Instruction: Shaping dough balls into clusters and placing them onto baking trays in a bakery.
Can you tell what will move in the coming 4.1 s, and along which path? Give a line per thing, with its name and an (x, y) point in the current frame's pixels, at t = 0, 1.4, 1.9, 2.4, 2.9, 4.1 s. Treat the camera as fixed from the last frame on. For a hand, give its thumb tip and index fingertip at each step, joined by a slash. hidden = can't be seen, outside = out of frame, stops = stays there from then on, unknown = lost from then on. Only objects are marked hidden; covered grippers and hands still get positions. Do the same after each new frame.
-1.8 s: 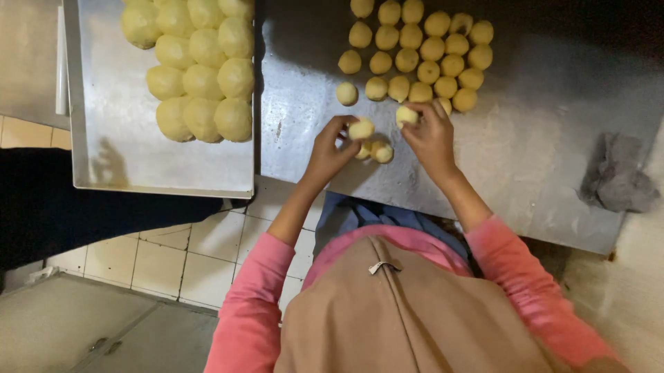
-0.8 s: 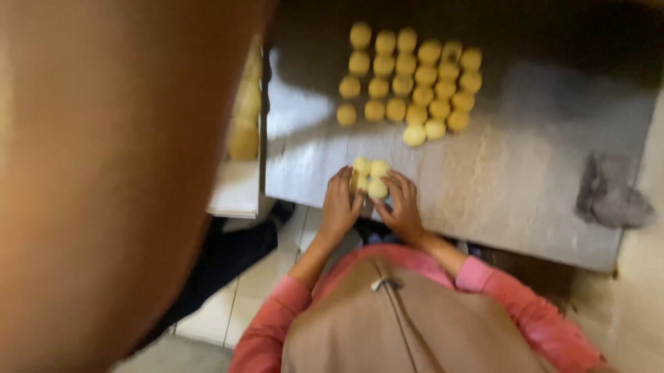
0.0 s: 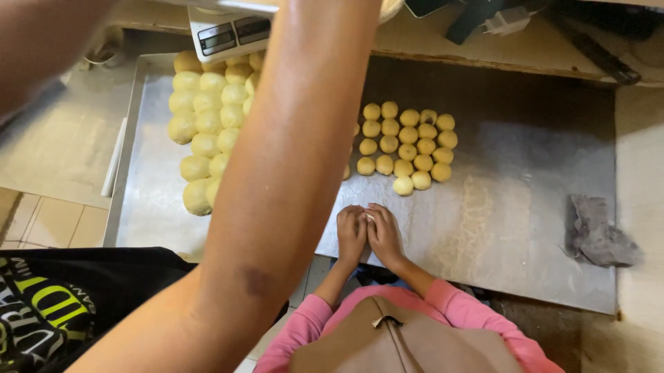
cluster of dough balls: (368, 218) (375, 235) (375, 235) (375, 235) (375, 236) (378, 231)
small dough ball: hidden (351, 179) (370, 212) (368, 210) (373, 221) (373, 218)
small dough ball: (404, 185) (405, 197) (410, 205) (384, 213) (378, 218) (376, 208)
left hand: (366, 216)/(365, 211) (353, 190)/(351, 169) (371, 222)/(371, 202) (371, 214)/(370, 202) (368, 223)/(375, 212) (364, 222)/(376, 212)
right hand: (368, 218)/(364, 211) (401, 207)/(407, 187) (409, 214)/(410, 200) (378, 222)/(385, 206) (383, 222)/(375, 213) (387, 225)/(384, 211)

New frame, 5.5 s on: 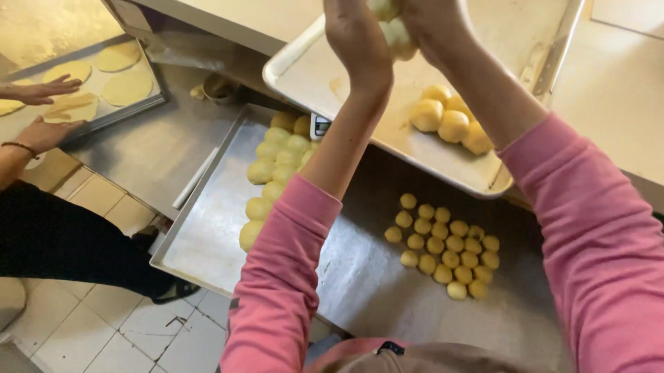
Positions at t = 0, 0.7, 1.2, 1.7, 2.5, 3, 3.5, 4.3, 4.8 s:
large metal baking tray: (436, 78) (436, 78) (436, 78) (436, 78) (441, 57) (475, 79) (523, 64) (563, 65) (552, 82)
cluster of dough balls: (392, 26) (358, 73) (344, 40) outside outside outside outside outside outside
left hand: outside (341, 62)/(330, 80) (384, 64)/(381, 35) (411, 99)/(398, 35) (319, 145)/(305, 127) (283, 92)/(281, 74) outside (483, 7)/outside (459, 20)/(454, 4)
right hand: outside (350, 24)/(349, 18) (505, 40)/(519, 26) (559, 70)/(559, 41) (513, 125)/(516, 122) (440, 157)/(454, 161) (451, 158)/(469, 164) (459, 150)/(479, 154) (450, 158)/(472, 166)

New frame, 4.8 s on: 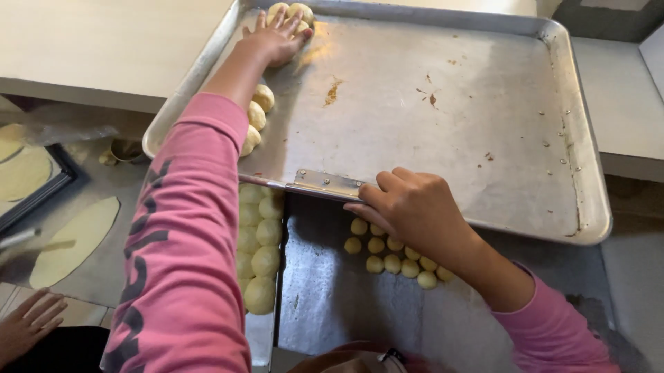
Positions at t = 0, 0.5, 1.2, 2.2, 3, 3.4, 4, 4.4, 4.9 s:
large metal baking tray: (394, 116) (477, 193) hidden hidden hidden hidden hidden hidden hidden
small dough ball: (353, 246) (353, 246) (361, 245) (368, 301) (365, 304) stops
small dough ball: (375, 264) (375, 264) (379, 266) (380, 305) (383, 315) stops
small dough ball: (392, 263) (392, 263) (392, 263) (392, 263) (396, 328) (359, 333) (359, 321) (364, 327) (363, 325)
small dough ball: (410, 268) (410, 268) (410, 268) (410, 268) (410, 268) (410, 268) (416, 276) (384, 332) (384, 336)
left hand: (311, 31)/(302, 12) (353, 259)/(310, 162) (364, 250)/(365, 241) (372, 321)/(370, 286) (378, 318)/(383, 292) (349, 341)/(354, 323) (360, 334)/(364, 317) (367, 339)/(362, 318) (366, 331)/(360, 303)
right hand: (351, 202)/(378, 199) (344, 194)/(369, 189) (382, 277)/(380, 257) (380, 326)/(375, 293) (396, 340)/(392, 318) (360, 342)/(358, 323) (418, 280)/(414, 268) (388, 339)/(379, 327) (387, 324)/(388, 304)

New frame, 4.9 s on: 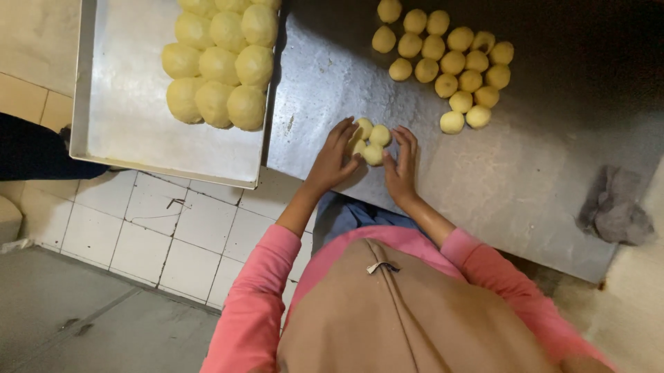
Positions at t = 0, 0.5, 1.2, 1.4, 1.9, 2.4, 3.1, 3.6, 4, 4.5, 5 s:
small dough ball: (358, 148) (360, 151) (362, 155) (362, 155) (362, 155) (362, 155) (362, 155) (362, 155) (356, 164) (360, 154) (364, 144)
small dough ball: (451, 122) (451, 122) (457, 134) (456, 132) (354, 172) (361, 171) (358, 167) (358, 173) (349, 185) hidden hidden
small dough ball: (477, 116) (477, 116) (477, 116) (477, 116) (477, 116) (482, 124) (430, 161) (379, 173) (372, 186) (371, 177) (370, 168)
left hand: (360, 156)/(359, 126) (375, 124)/(371, 138) (344, 148)/(349, 142) (335, 162)/(340, 155) (351, 190)/(349, 165) (355, 172)/(355, 164) (358, 173)/(353, 156) (359, 190)/(356, 159) (359, 179)/(355, 149) (367, 141)/(378, 136) (361, 139)/(367, 121)
right hand: (385, 151)/(390, 130) (382, 130)/(373, 126) (445, 143)/(456, 128) (447, 139)/(457, 127) (351, 178)/(357, 162) (470, 139)/(495, 122) (427, 169)/(444, 155) (383, 181)/(385, 165) (389, 175)/(397, 158) (383, 145)/(381, 135) (382, 144)/(389, 125)

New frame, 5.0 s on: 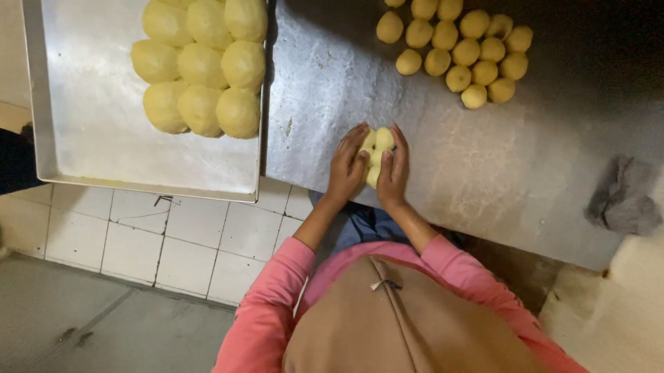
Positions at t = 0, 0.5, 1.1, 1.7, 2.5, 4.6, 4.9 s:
small dough ball: (384, 139) (372, 153) (449, 104) hidden outside hidden hidden
small dough ball: (409, 62) (409, 62) (409, 62) (409, 62) (409, 62) (392, 65) (355, 132)
left hand: (364, 148)/(369, 127) (362, 149)/(362, 143) (424, 140)/(408, 96) unknown
right hand: (386, 150)/(391, 129) (376, 159)/(382, 139) (498, 147)/(546, 54) unknown

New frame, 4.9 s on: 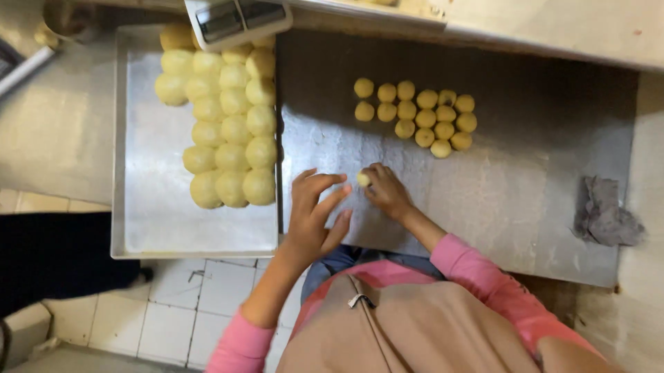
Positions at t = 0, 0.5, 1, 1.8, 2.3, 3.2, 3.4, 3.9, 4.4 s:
small dough ball: (405, 128) (412, 127) (405, 178) (401, 176) (398, 176) (387, 176) stops
small dimpled dough ball: (424, 137) (424, 137) (424, 137) (424, 137) (446, 141) (372, 193) stops
small dough ball: (441, 148) (441, 148) (441, 148) hidden hidden (442, 153) (443, 151) (387, 193) (388, 196)
left hand: (352, 214)/(353, 193) (365, 205)/(362, 186) (373, 190)/(375, 173) (384, 199)/(395, 175) (396, 203)/(402, 178) (368, 209)/(366, 192) (371, 208)/(361, 191) (371, 205)/(365, 190) (384, 205)/(376, 182)
right hand: (366, 187)/(364, 170) (401, 132)/(418, 111) (398, 179)/(402, 163) (418, 159)/(433, 140) (427, 150)/(435, 137) (429, 168)/(431, 149) (443, 158)/(440, 148) (390, 205)/(381, 197) (429, 173)/(441, 155)

